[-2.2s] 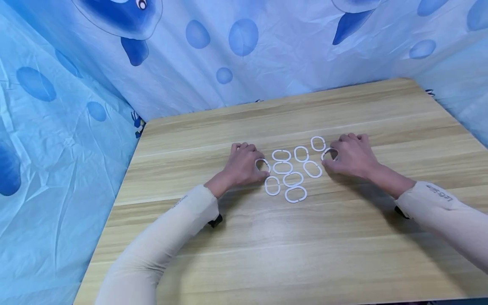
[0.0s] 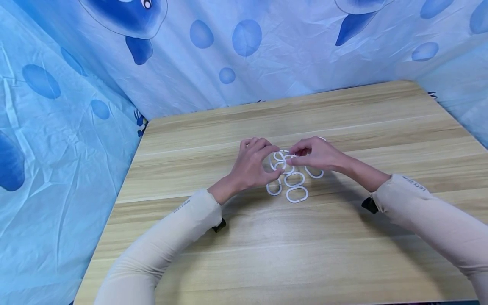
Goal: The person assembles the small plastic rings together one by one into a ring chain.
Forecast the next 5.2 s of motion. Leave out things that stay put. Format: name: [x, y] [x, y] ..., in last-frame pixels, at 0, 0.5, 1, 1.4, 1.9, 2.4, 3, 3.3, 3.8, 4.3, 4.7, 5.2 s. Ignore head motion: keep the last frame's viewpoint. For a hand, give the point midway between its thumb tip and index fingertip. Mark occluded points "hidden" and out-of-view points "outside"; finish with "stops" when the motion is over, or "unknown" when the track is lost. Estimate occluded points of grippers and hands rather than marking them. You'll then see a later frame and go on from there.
white plastic ring: [291, 161] [288, 161] [287, 157] [285, 155] [284, 150] [274, 147] [270, 147] [269, 147] [270, 148] stops
white plastic ring: [320, 143] [320, 143] [320, 143] [320, 143] [320, 143] [320, 143] [320, 143] [319, 144] [319, 144] [320, 143] [323, 144] [318, 154]
left hand: [277, 161] [282, 162] [275, 158] [272, 158] [277, 155] [263, 148] [258, 147] [258, 147] [259, 148] stops
right hand: [285, 159] [282, 159] [281, 156] [280, 155] [279, 154] [298, 144] [314, 142] [316, 142] [313, 144] [313, 145] [317, 144] [312, 151]

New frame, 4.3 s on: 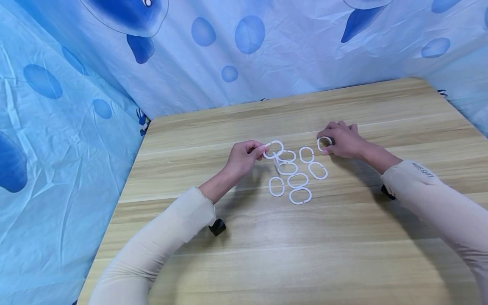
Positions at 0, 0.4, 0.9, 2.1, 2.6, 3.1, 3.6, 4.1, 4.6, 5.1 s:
white plastic ring: [274, 150] [274, 150] [275, 150] [275, 151] [275, 151] [277, 151] [279, 152] [283, 153] [283, 154] [280, 157]
white plastic ring: [325, 144] [328, 144] [322, 155] [324, 154] [320, 150] [316, 137] [301, 130] [289, 133] [280, 142] [278, 145]
right hand: [317, 145] [321, 144] [316, 152] [317, 154] [315, 149] [311, 137] [297, 130] [284, 132] [277, 141] [275, 143]

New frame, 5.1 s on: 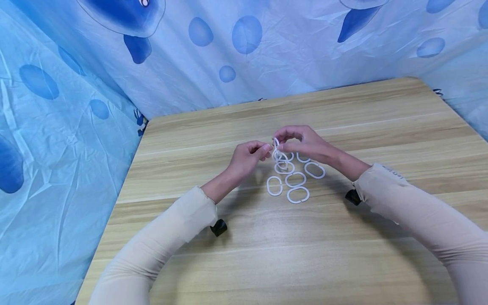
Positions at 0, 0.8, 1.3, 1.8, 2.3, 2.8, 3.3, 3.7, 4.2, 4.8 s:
white plastic ring: [303, 155] [303, 155] [303, 155] [303, 155] [303, 155] [304, 155] [304, 154] [304, 155] [304, 155] [299, 132]
right hand: [273, 143] [272, 147] [273, 145] [299, 136] [300, 142] [296, 153] [296, 156] [296, 155] [297, 157] [294, 132]

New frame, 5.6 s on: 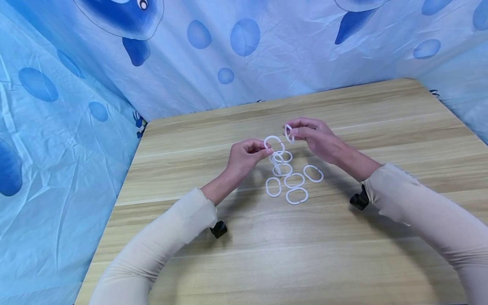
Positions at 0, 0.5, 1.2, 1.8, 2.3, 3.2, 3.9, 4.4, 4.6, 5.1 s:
white plastic ring: [277, 158] [278, 157] [279, 159] [279, 160] [278, 162] [273, 162] [271, 161] [272, 161] [270, 160] [266, 163]
white plastic ring: [274, 145] [275, 145] [279, 148] [280, 149] [278, 153] [270, 152] [266, 151] [267, 150] [265, 151] [261, 152]
white plastic ring: [289, 133] [284, 134] [281, 137] [280, 138] [278, 140] [266, 140] [262, 138] stops
left hand: [267, 150] [268, 150] [271, 149] [272, 145] [275, 147] [263, 137] stops
right hand: [285, 130] [281, 130] [278, 133] [278, 134] [275, 138] [302, 152] [308, 169] [308, 174] stops

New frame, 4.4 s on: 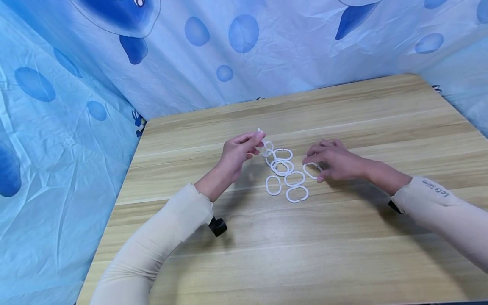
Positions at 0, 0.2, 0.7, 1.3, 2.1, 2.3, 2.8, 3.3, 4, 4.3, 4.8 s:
white plastic ring: [267, 149] [264, 150] [261, 151] [263, 153] [268, 155] [269, 155] stops
white plastic ring: [262, 137] [261, 138] [261, 140] [261, 141] [265, 142] [266, 143] [270, 143] stops
white plastic ring: [313, 171] [314, 170] [314, 171] [314, 171] [299, 144] [298, 142] [286, 138] [277, 140] stops
right hand: [308, 173] [308, 173] [308, 173] [308, 172] [296, 142] [296, 139] [282, 134] [275, 137] stops

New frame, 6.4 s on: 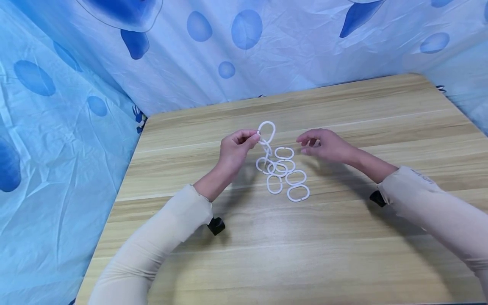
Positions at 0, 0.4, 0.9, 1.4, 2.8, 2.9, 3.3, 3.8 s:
white plastic ring: [265, 147] [267, 148] [266, 149] [266, 149] [269, 151] [268, 151] [269, 153] [272, 155]
white plastic ring: [266, 132] [267, 132] [266, 135] [268, 135] [271, 137] [271, 137] [272, 139] [276, 142]
white plastic ring: [284, 153] [284, 153] [284, 152] [284, 151] [286, 134] [287, 130] [282, 120] [271, 128]
right hand: [297, 147] [290, 147] [281, 152] [279, 153] [282, 133] [282, 130] [279, 117] [268, 124]

